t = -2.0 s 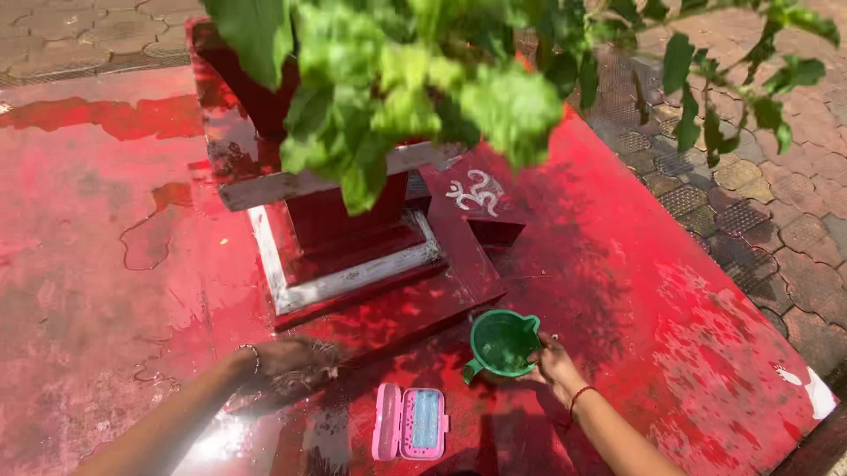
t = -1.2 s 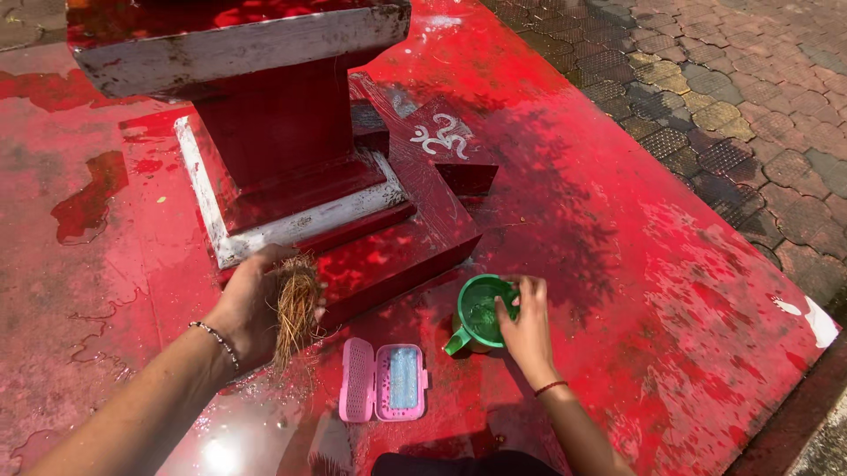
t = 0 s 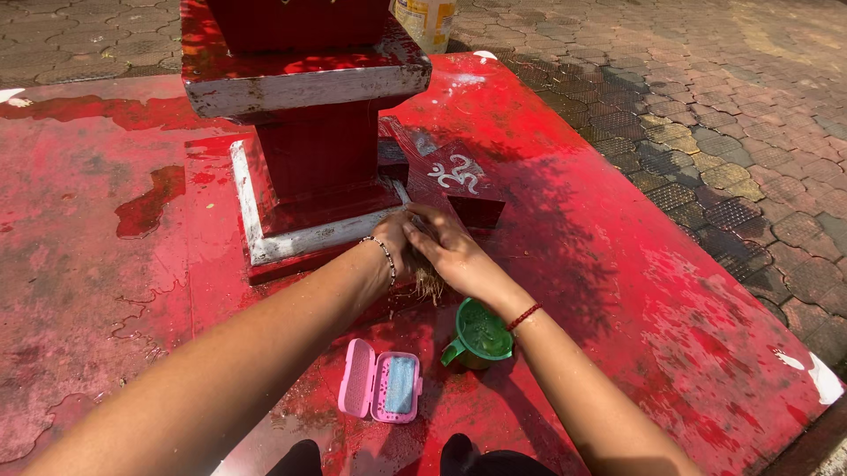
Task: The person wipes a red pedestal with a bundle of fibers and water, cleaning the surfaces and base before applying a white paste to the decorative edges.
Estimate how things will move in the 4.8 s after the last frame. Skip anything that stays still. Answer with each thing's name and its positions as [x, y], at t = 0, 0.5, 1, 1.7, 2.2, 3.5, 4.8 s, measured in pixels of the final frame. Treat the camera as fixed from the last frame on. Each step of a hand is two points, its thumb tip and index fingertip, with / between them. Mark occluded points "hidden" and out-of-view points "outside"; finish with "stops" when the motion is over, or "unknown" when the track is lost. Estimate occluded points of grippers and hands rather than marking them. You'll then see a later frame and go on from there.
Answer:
bundle of brown coconut fibers: [426, 275] [409, 335] [400, 365] [404, 328] [410, 344] [391, 257] [414, 247]
pink soap case with blue soap: [385, 385] [385, 385] [394, 385] [386, 353] [402, 339] [385, 326] [385, 326]
left hand: [410, 212]/[431, 221] [365, 349]/[374, 328] [360, 402]/[378, 362] [393, 361]/[395, 335] [388, 364]/[396, 334] [237, 266]/[208, 262] [234, 272]/[199, 268]
right hand: [412, 227]/[414, 199] [411, 341]/[406, 320] [413, 388]/[402, 371] [411, 346]/[404, 326] [405, 381]/[402, 363] [408, 275]/[402, 259] [404, 257]/[417, 244]

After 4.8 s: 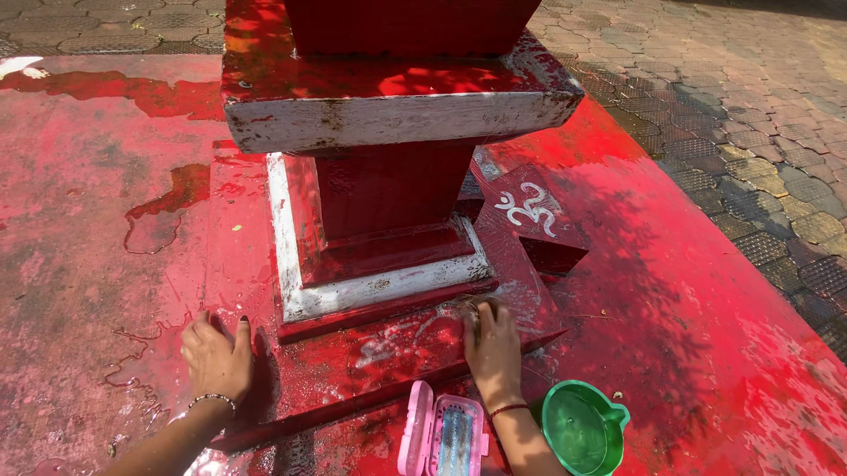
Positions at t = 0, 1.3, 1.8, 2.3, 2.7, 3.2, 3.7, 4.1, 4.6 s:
bundle of brown coconut fibers: [479, 309] [410, 322] [365, 335] [455, 320] [487, 305] [348, 341] [223, 411] [281, 357] [269, 349]
left hand: [245, 322]/[203, 312] [225, 343]/[215, 337] [206, 351]/[196, 348] [215, 353]/[204, 348] [215, 366]/[213, 355] [183, 368]/[224, 361] [177, 368]/[226, 359] [177, 372]/[212, 359] [194, 361]/[218, 353]
right hand: [465, 322]/[481, 305] [424, 348]/[408, 327] [386, 357]/[372, 338] [459, 346]/[455, 325] [487, 321]/[482, 305] [348, 369]/[342, 340] [266, 415]/[237, 394] [299, 394]/[273, 369] [285, 381]/[259, 358]

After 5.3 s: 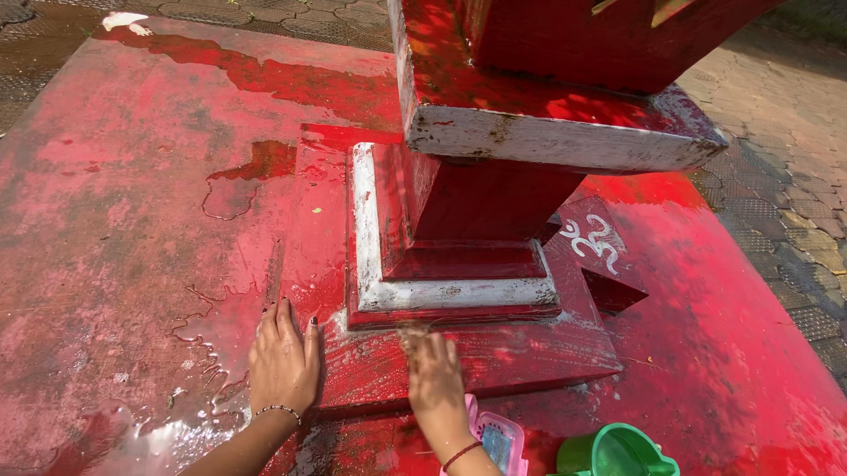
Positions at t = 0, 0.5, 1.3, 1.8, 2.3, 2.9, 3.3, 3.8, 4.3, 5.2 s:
bundle of brown coconut fibers: [413, 340] [363, 295] [565, 313] [531, 281] [485, 282] [417, 295] [577, 246] [736, 144] [606, 126] [666, 132]
left hand: [311, 325]/[279, 302] [320, 329]/[298, 297] [315, 334]/[297, 300] [311, 340]/[294, 308] [313, 338]/[300, 308] [306, 335]/[290, 306] [426, 300]/[451, 268] [473, 179]/[520, 130] [369, 69]/[323, 60] [421, 139]/[389, 117]
right hand: [419, 357]/[417, 337] [384, 328]/[372, 295] [556, 319]/[566, 305] [525, 286]/[540, 278] [463, 282]/[474, 269] [414, 316]/[419, 285] [565, 255]/[591, 223] [718, 163]/[760, 106] [606, 121]/[610, 112] [680, 142]/[674, 135]

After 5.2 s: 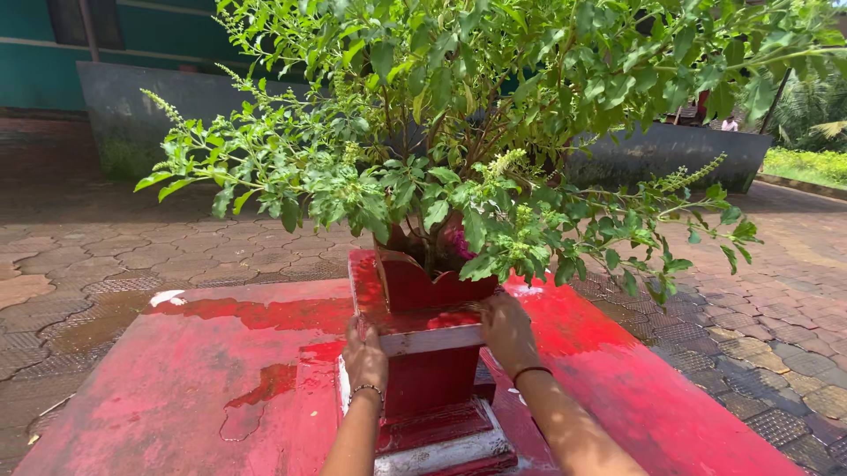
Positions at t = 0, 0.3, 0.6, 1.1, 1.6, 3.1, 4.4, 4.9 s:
bundle of brown coconut fibers: [480, 309] [441, 314] [399, 318] [375, 316] [371, 320] [373, 323] [360, 332] [376, 321]
left hand: [368, 331]/[352, 321] [360, 327]/[358, 317] [327, 323]/[349, 308] [317, 318]/[336, 325] [332, 314]/[337, 322] [321, 313]/[335, 313] stops
right hand: [487, 313]/[486, 309] [419, 312]/[435, 316] [412, 318]/[415, 313] [387, 322]/[378, 309] [374, 317]/[377, 307] [383, 333]/[377, 310] [367, 344]/[357, 327] [372, 329]/[375, 313]

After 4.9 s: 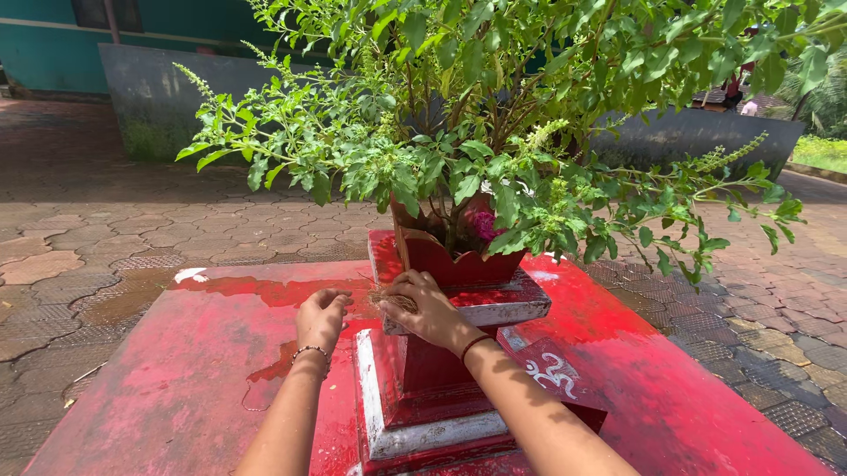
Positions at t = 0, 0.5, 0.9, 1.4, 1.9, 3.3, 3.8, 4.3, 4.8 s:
bundle of brown coconut fibers: [393, 303] [399, 294] [391, 309] [390, 302] [384, 310] [409, 295] [388, 293] [490, 284] [528, 291]
left hand: [342, 297]/[348, 293] [349, 293]/[355, 294] [354, 294]/[352, 292] [355, 297]/[360, 292] [359, 300]/[361, 291] [372, 292]/[364, 285] [375, 300]/[360, 282] [380, 301]/[359, 278] [469, 326]/[481, 295]
right hand: [389, 310]/[392, 295] [399, 302]/[396, 290] [389, 311]/[388, 298] [383, 306]/[382, 294] [384, 312]/[380, 298] [421, 302]/[422, 300] [404, 320]/[396, 299] [488, 311]/[491, 295] [518, 286]/[536, 286]

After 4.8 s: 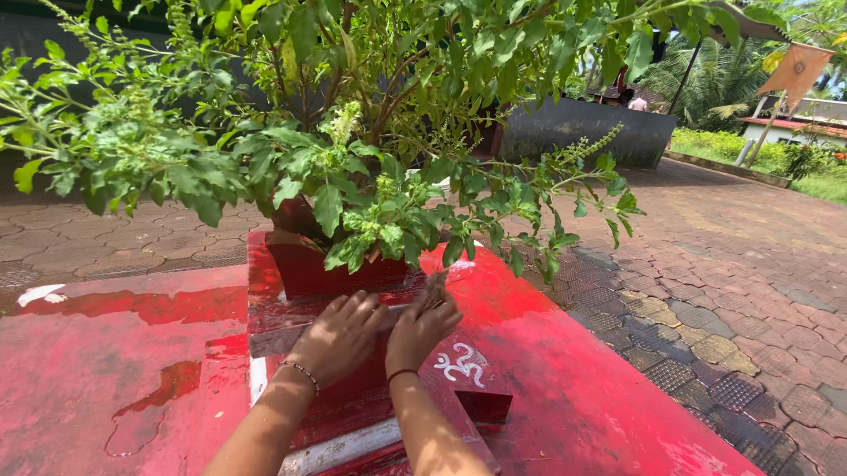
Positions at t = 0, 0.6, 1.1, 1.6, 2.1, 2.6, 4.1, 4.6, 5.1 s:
bundle of brown coconut fibers: [431, 294] [395, 291] [453, 314] [440, 304] [446, 308] [446, 307] [439, 299] [452, 302] [427, 304]
left hand: [369, 339]/[380, 304] [351, 332]/[367, 303] [355, 332]/[370, 300] [364, 326]/[376, 295] [363, 331]/[375, 302] [363, 325]/[375, 299] [362, 322]/[373, 296] [363, 325]/[375, 299] [359, 328]/[372, 303]
right hand: [420, 290]/[439, 287] [395, 297]/[417, 287] [445, 308]/[457, 299] [433, 304]/[455, 298] [437, 305]/[455, 305] [441, 302]/[460, 299] [429, 306]/[450, 291] [446, 298]/[463, 293] [408, 312]/[435, 298]

